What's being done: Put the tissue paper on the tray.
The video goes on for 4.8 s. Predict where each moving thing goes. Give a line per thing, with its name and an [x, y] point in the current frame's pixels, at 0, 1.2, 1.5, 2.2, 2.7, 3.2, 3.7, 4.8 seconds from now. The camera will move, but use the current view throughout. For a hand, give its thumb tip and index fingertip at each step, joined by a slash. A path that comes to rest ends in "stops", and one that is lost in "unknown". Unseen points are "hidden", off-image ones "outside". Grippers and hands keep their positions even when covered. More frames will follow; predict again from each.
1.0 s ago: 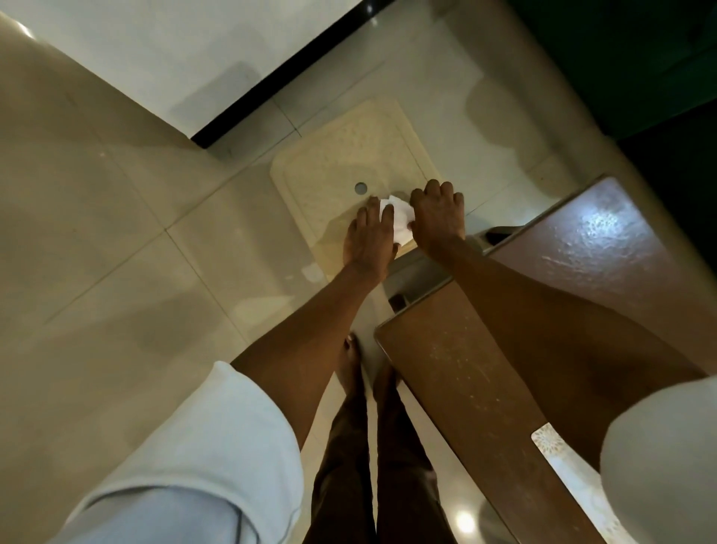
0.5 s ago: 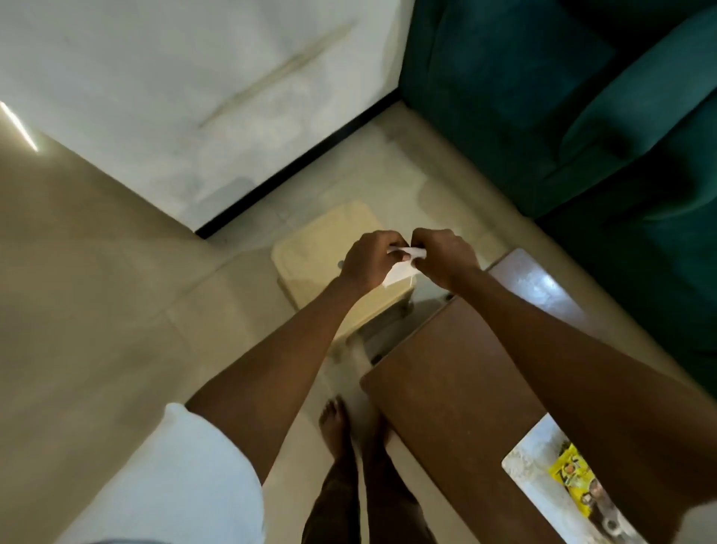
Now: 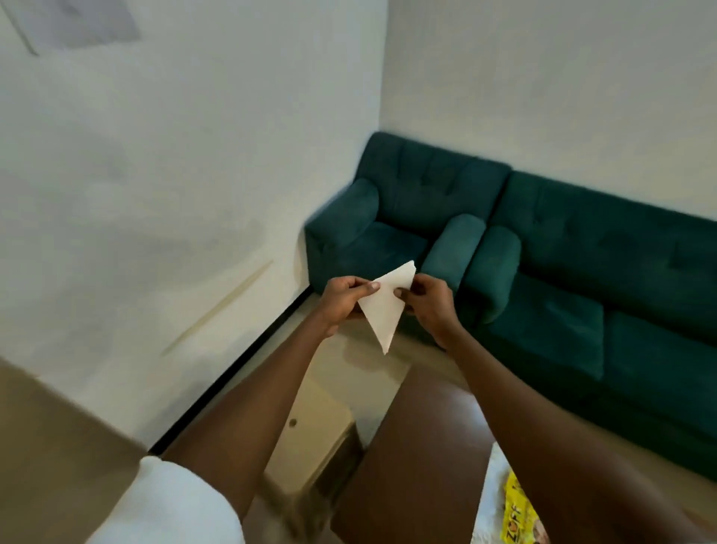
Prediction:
white triangular folded tissue: [388, 302] outside outside outside outside outside outside outside
left hand: [384, 284]/[380, 290] outside outside outside outside outside outside outside
right hand: [404, 290]/[407, 285] outside outside outside outside outside outside outside

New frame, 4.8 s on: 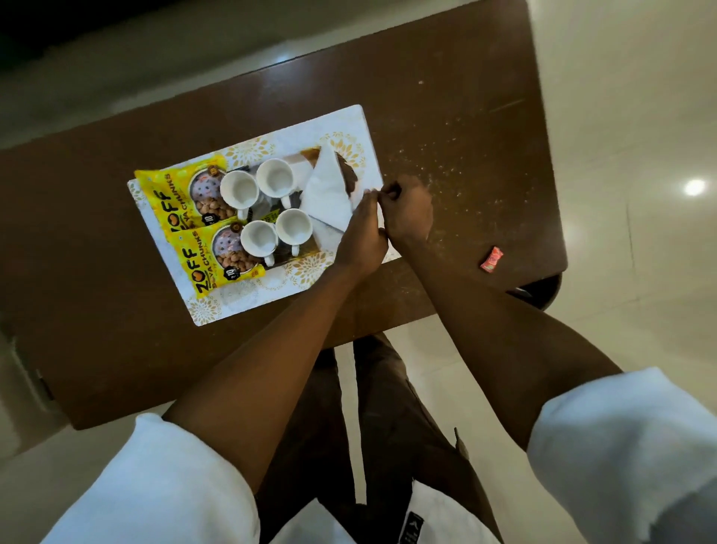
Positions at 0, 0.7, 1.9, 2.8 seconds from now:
small red wrapped candy: [492, 259] [493, 258] [380, 193] [375, 182]
left hand: [387, 226]/[384, 195] [480, 263]/[481, 250] [385, 204]/[387, 193] [383, 199]/[380, 187]
right hand: [391, 197]/[390, 194] [506, 268]/[508, 263] [396, 201]/[386, 189] [387, 195]/[382, 184]

